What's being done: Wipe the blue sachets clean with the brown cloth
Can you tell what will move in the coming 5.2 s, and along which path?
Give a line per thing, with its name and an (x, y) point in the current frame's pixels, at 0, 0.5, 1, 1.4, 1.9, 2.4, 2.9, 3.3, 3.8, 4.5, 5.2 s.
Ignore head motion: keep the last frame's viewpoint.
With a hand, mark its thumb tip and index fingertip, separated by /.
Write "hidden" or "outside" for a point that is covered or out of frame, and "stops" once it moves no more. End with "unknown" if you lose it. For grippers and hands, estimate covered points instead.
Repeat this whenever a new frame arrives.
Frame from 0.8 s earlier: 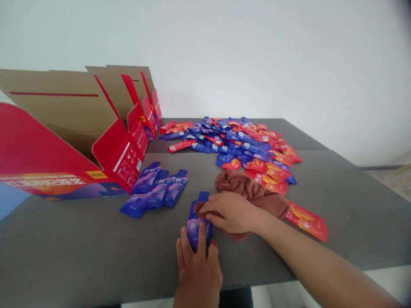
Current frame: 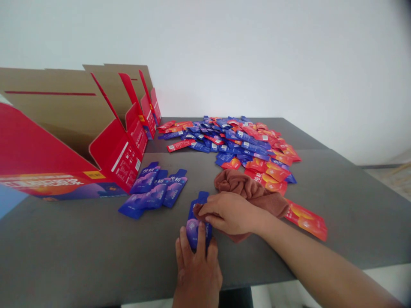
right hand: (208, 219)/(204, 221) (208, 212)/(204, 212) (208, 216)/(203, 217) (208, 213)/(204, 214) (208, 216)/(203, 218) (209, 217)/(205, 219) (208, 211)/(205, 213) (209, 219)/(204, 221) (209, 211)/(205, 213) (208, 216)/(204, 217) (208, 216)/(204, 218)

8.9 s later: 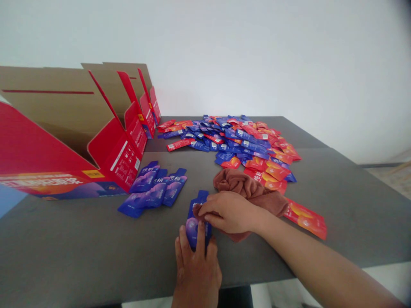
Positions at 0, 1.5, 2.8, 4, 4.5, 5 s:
right hand: (207, 218)/(203, 220) (207, 222)/(202, 224) (209, 214)/(203, 216) (208, 217)/(201, 218) (208, 213)/(202, 213) (208, 207)/(203, 207)

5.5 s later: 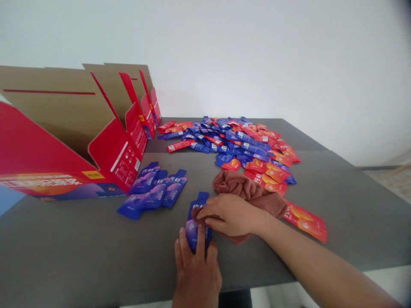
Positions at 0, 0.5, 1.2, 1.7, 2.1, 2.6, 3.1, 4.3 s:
right hand: (207, 223)/(200, 224) (208, 210)/(204, 210) (208, 210)/(204, 209) (207, 215)/(201, 213) (207, 220)/(201, 221) (208, 210)/(202, 209) (207, 218)/(200, 217) (208, 223)/(200, 222)

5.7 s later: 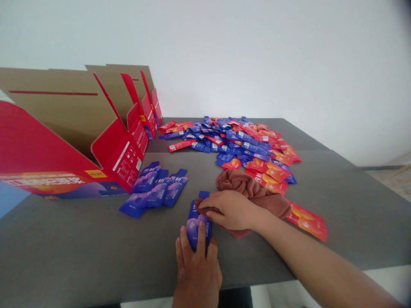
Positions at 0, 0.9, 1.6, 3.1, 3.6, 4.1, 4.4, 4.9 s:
right hand: (208, 214)/(201, 212) (208, 222)/(200, 221) (208, 223)/(201, 224) (208, 222)/(200, 222) (208, 217)/(201, 215) (207, 213)/(202, 211) (208, 220)/(201, 219) (208, 214)/(202, 211)

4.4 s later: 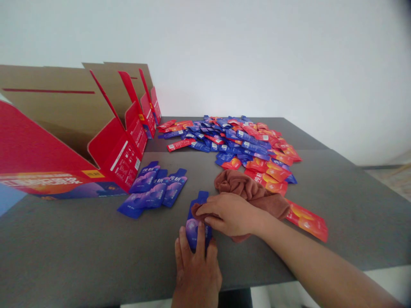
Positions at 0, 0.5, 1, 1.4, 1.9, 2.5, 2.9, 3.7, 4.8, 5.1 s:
right hand: (207, 220)/(200, 219) (208, 213)/(201, 211) (207, 217)/(199, 214) (207, 222)/(200, 221) (206, 215)/(201, 213) (207, 219)/(199, 216) (206, 219)/(199, 216) (206, 219)/(200, 217) (211, 215)/(202, 215) (210, 217)/(199, 220)

